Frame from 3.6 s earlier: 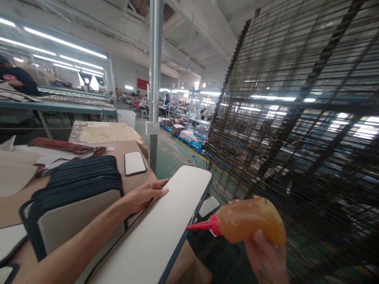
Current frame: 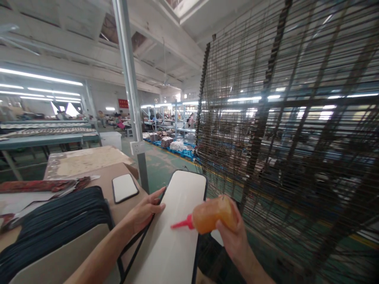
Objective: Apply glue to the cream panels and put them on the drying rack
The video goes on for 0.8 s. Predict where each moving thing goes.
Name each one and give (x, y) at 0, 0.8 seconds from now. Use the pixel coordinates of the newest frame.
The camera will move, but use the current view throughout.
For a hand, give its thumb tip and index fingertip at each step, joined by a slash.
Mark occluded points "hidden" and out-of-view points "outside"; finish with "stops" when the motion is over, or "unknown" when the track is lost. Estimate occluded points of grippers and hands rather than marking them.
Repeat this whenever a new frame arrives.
amber glue bottle with red nozzle: (211, 215) (231, 201)
left hand: (169, 207)/(166, 189) (177, 204)/(175, 190)
right hand: (216, 223)/(222, 198) (234, 209)/(244, 194)

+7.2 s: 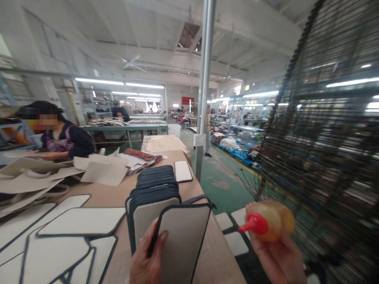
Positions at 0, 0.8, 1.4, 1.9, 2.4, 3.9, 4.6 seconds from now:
amber glue bottle with red nozzle: (268, 221) outside outside hidden outside outside outside
cream panel with dark trim: (181, 246) outside outside outside hidden outside (202, 260)
left hand: (163, 232)/(156, 221) outside unknown
right hand: (284, 217)/(266, 207) outside/(378, 209) unknown

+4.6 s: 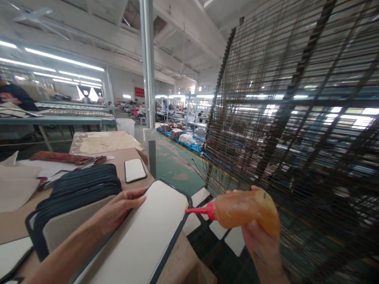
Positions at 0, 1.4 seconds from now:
amber glue bottle with red nozzle: (243, 210) (224, 212)
left hand: (152, 200)/(159, 189) (151, 190)/(157, 182)
right hand: (252, 215)/(257, 189) (234, 215)/(233, 187)

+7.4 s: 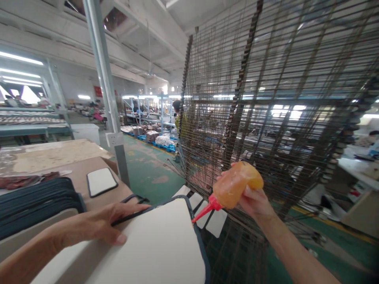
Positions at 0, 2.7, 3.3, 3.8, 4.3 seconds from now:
amber glue bottle with red nozzle: (235, 185) (239, 202) (238, 205) (231, 203) (220, 207)
cream panel with dark trim: hidden hidden hidden (140, 234) (133, 241)
right hand: (245, 185)/(235, 165) (251, 206)/(239, 175) (246, 207)/(253, 188) (238, 204)/(247, 189) (224, 207)/(233, 189)

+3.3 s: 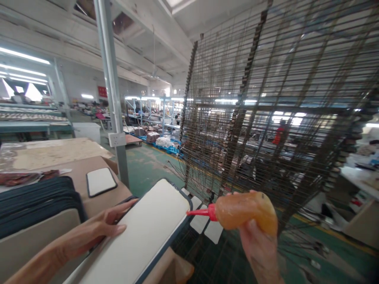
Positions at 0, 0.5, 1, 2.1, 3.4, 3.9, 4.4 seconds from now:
amber glue bottle with red nozzle: (242, 211) (234, 209) (223, 213) (210, 233) (228, 194) (239, 194) (239, 207)
cream panel with dark trim: hidden (140, 238) (133, 245) (121, 260) (140, 229) hidden hidden
right hand: (251, 215)/(257, 195) (242, 211)/(250, 195) (227, 214)/(236, 195) (217, 236)/(222, 205) (237, 187)/(232, 184) (252, 195)/(240, 170) (254, 211)/(235, 177)

